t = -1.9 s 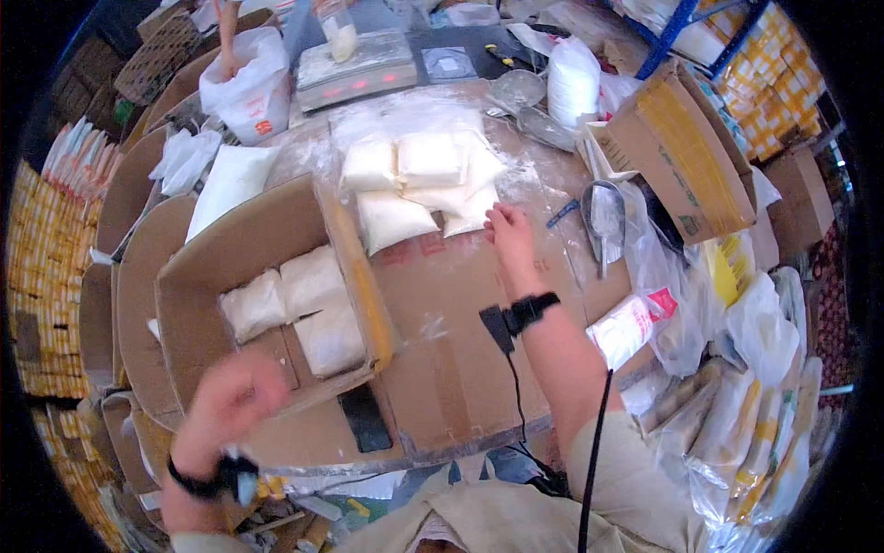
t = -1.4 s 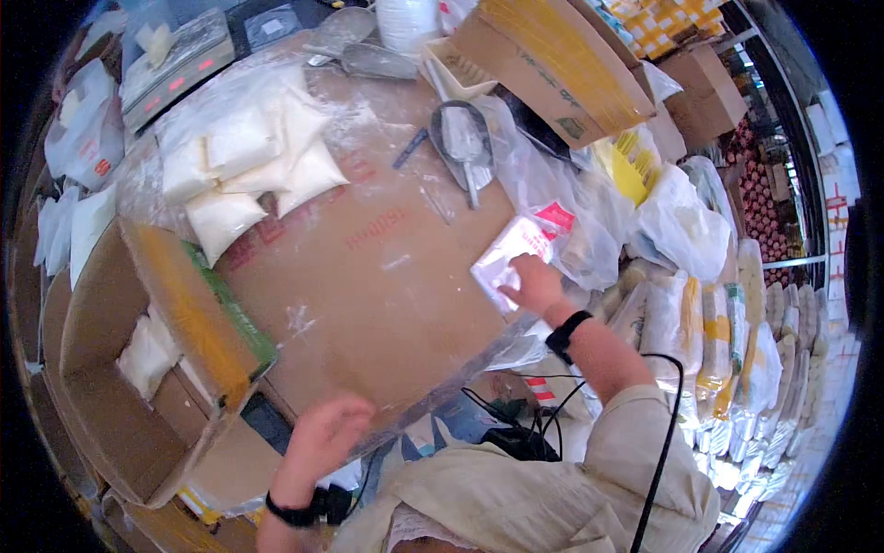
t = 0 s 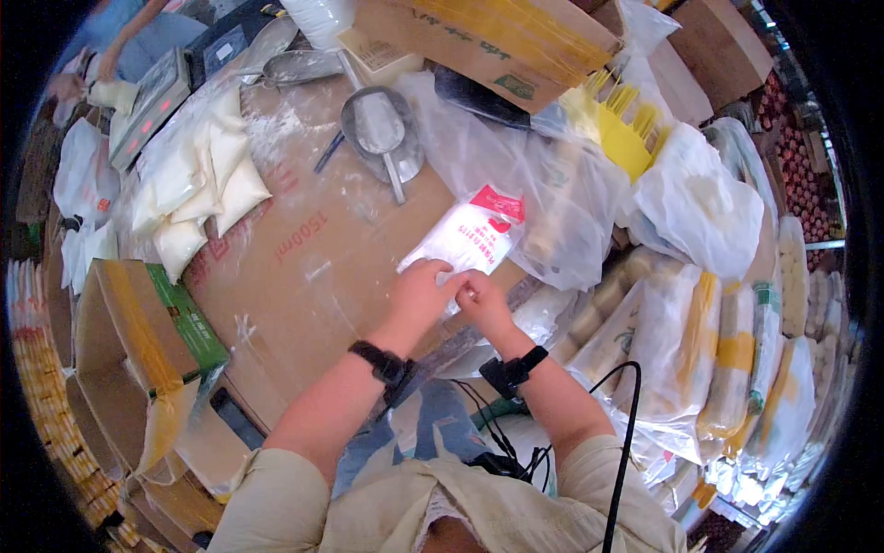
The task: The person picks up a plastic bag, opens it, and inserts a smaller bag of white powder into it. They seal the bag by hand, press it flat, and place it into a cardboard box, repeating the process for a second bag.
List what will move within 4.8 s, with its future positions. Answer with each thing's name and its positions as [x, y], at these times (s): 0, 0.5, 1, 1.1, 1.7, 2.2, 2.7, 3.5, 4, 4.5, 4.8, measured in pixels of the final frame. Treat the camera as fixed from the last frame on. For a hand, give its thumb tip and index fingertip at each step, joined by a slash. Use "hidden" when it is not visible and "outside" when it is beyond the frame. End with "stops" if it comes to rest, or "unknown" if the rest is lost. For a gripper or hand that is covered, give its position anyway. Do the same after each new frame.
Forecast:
clear zip bag: hidden [434, 281] [202, 338] [175, 341] [236, 382] [234, 382] [230, 402] [215, 483] [249, 504] [261, 456] [245, 426]
left hand: [456, 276]/[443, 270] [431, 274]/[423, 278] [173, 361]/[181, 347] [160, 368]/[164, 348] [241, 410]/[233, 405] [219, 401]/[227, 407] [221, 403]/[230, 408] [206, 480]/[197, 468] [241, 509]/[238, 491] [245, 463]/[258, 466] [240, 426]/[246, 433]
right hand: [457, 289]/[459, 286] [452, 282]/[452, 259] [369, 322]/[371, 271] [319, 361]/[307, 331] [250, 412]/[270, 403] [249, 427]/[259, 428] [227, 411]/[231, 411] [201, 477]/[211, 476] [232, 494]/[244, 495] [251, 462]/[262, 457] [247, 428]/[260, 425]

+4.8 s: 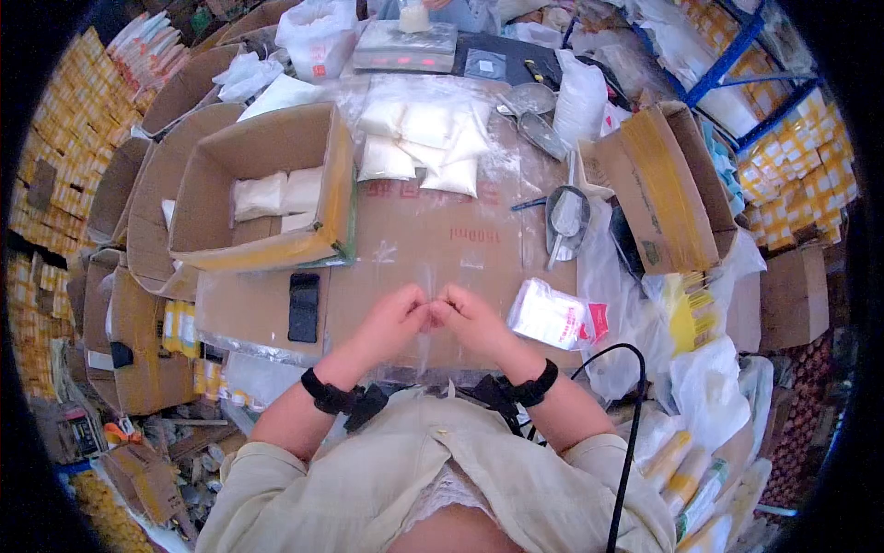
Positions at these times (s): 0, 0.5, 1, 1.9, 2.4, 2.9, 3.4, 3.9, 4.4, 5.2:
clear zip bag: [428, 307] [379, 260] [365, 236] [377, 281] [384, 252] [419, 275] [453, 271] [445, 272] [453, 286] [452, 279]
small bag of white powder: [427, 124] [427, 124] [427, 124] [422, 125] [475, 253] [487, 290] [469, 315] [453, 326] stops
left hand: [426, 304]/[423, 312] [383, 255]/[384, 258] [372, 238]/[375, 243] [368, 276]/[375, 266] [373, 249]/[374, 247] [416, 269]/[412, 266] [447, 287]/[441, 281] [443, 286]/[442, 284] [444, 311]/[448, 304] [456, 302]/[449, 292]
right hand: [433, 308]/[438, 315] [378, 255]/[388, 258] [369, 235]/[378, 241] [430, 109]/[437, 119] [488, 248]/[487, 247] [512, 292]/[507, 283] [478, 317]/[477, 309] [455, 311]/[452, 303] [456, 301]/[461, 298] [463, 282]/[463, 285]

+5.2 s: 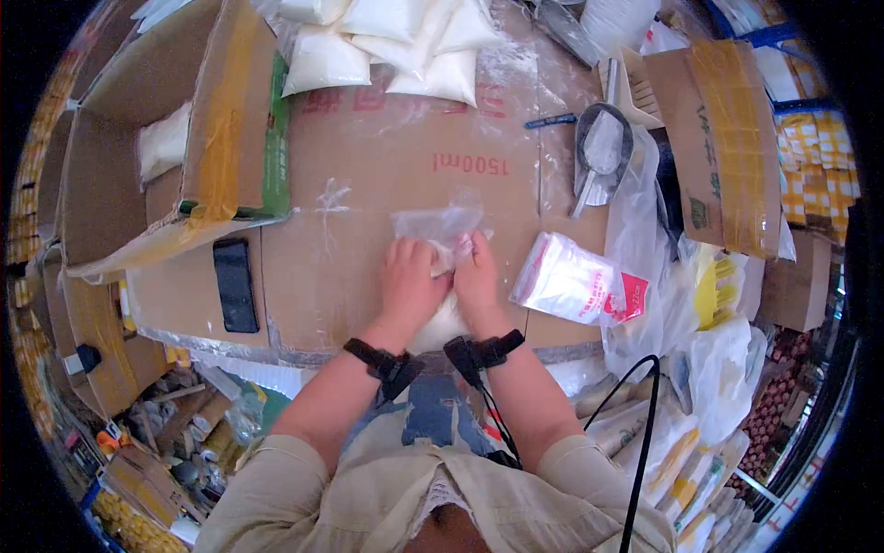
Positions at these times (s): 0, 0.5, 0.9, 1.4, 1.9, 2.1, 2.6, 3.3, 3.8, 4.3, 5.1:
clear zip bag: [438, 238] [454, 257] [456, 253] [461, 247] [418, 369] [410, 409] [396, 352] [392, 361] [390, 329] [397, 313] [369, 329]
small bag of white powder: [439, 301] [442, 297] [447, 294] [445, 284] [423, 392] [410, 404] [395, 350] [392, 359] [386, 329] [397, 313] [369, 331]
left hand: [446, 274]/[434, 259] [435, 271]/[415, 244] [432, 287]/[423, 255] [421, 251]/[412, 254] [385, 368]/[382, 369] [377, 424]/[385, 397] [341, 376]/[347, 350] [334, 364]/[359, 336] [342, 357]/[354, 343] [383, 362]/[387, 348] [325, 362]/[327, 353]
right hand: [456, 242]/[455, 244] [478, 291]/[479, 290] [471, 287]/[464, 279] [470, 277]/[471, 270] [443, 360]/[432, 363] [445, 416]/[437, 403] [415, 355]/[426, 324] [449, 341]/[443, 318] [449, 360]/[434, 334] [444, 331]/[440, 325] [423, 358]/[427, 353]

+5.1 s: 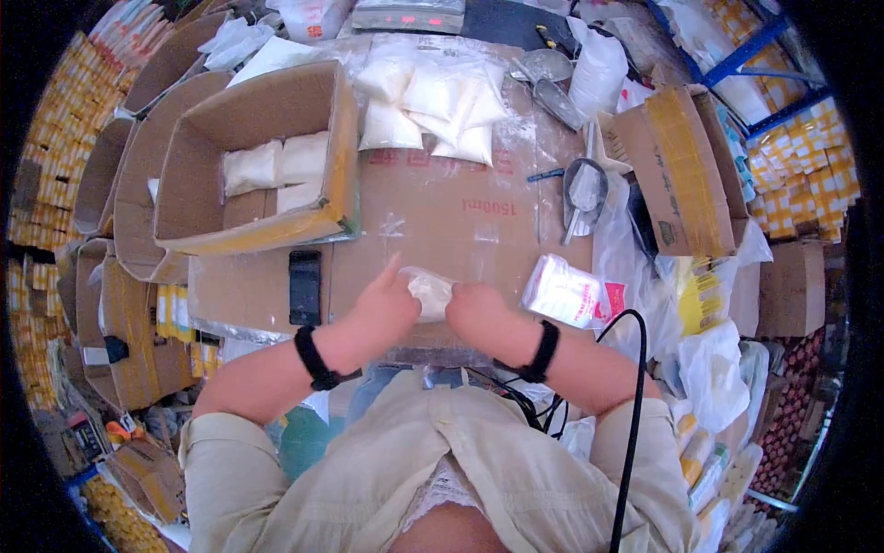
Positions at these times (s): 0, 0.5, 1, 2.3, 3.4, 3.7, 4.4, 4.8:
clear zip bag: [428, 294] [446, 299] [452, 299] [433, 274] [427, 274] [412, 276] stops
small bag of white powder: [428, 296] [442, 298] [449, 296] [433, 276] [425, 277] [413, 280] stops
left hand: [398, 314]/[399, 310] [401, 325]/[402, 289] [427, 322]/[433, 288] [400, 270]/[401, 270] [399, 269]/[405, 267] stops
right hand: [462, 317]/[464, 315] [495, 314]/[486, 289] [477, 305]/[463, 282] [475, 276]/[475, 268] [487, 254]/[490, 246] [410, 270]/[413, 262] [407, 261]/[414, 260] [407, 261]/[413, 260]

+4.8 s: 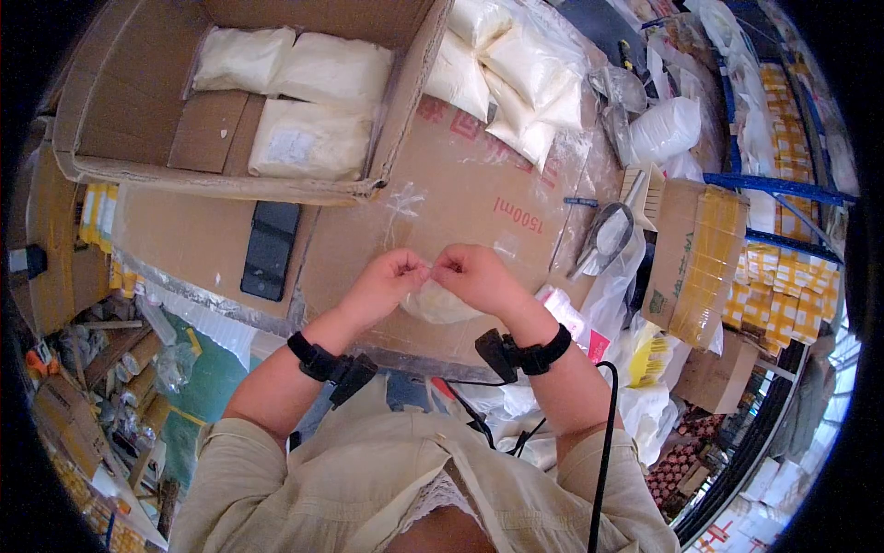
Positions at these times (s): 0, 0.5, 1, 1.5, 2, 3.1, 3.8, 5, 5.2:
clear zip bag: [441, 296] [437, 296] [442, 295] [442, 295] [448, 296] [434, 221] [415, 286] [214, 123] [214, 123]
small bag of white powder: [441, 301] [438, 302] [441, 300] [441, 294] [445, 297] [428, 231] [415, 287] [214, 123] [214, 123]
left hand: [426, 273]/[426, 276] [421, 271]/[421, 272] [414, 265]/[412, 267] [459, 275]/[463, 259] [469, 294]/[466, 289] [369, 294]/[358, 264] [405, 316]/[416, 316] [113, 318]/[120, 276] [122, 311]/[130, 270]
right hand: [437, 275]/[442, 274] [435, 274]/[441, 271] [478, 284]/[482, 282] [506, 304]/[509, 302] [509, 300]/[508, 299] [480, 223]/[474, 216] [437, 325]/[425, 308] [205, 94]/[210, 71] [208, 43]/[212, 21]

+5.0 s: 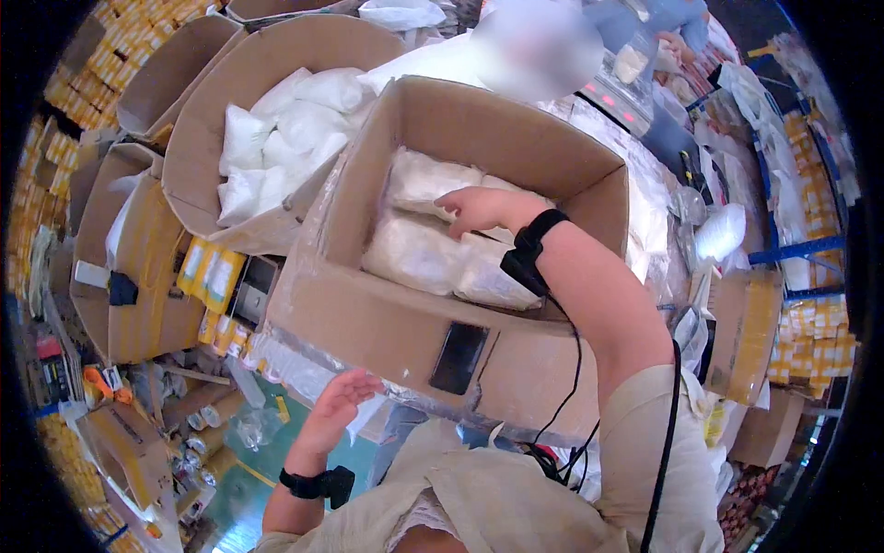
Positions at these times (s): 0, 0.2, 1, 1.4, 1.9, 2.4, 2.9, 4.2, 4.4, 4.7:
pack of zip bags with red label: hidden hidden [657, 410] [661, 409] [665, 409] [664, 407] [679, 429] stops
small bag of white powder: [634, 211] [634, 211] [634, 211] [639, 214] [658, 237] [596, 393] [598, 398] [625, 417] stops
clear zip bag: hidden hidden hidden hidden hidden [654, 399] [715, 389] [630, 416] [612, 403] [632, 426]
bunch of spare clear zip bags: hidden hidden hidden hidden hidden [661, 402] [723, 399] [659, 416] [644, 402] [686, 425]
left hand: [361, 408]/[366, 372] [377, 403]/[385, 369] [632, 359]/[629, 359] [631, 229]/[650, 221] [662, 254]/[657, 243] [586, 436]/[598, 426] [591, 436]/[600, 430] [634, 384]/[633, 388] [616, 387]/[610, 390] [640, 404]/[634, 407]
right hand: [454, 233]/[442, 206] [505, 213]/[491, 184] [681, 402]/[679, 400] [653, 443]/[652, 441] [654, 407]/[657, 406] [656, 417]/[653, 420] [725, 425]/[728, 418] [666, 401]/[664, 399] [665, 409]/[666, 405] [664, 429]/[669, 420]

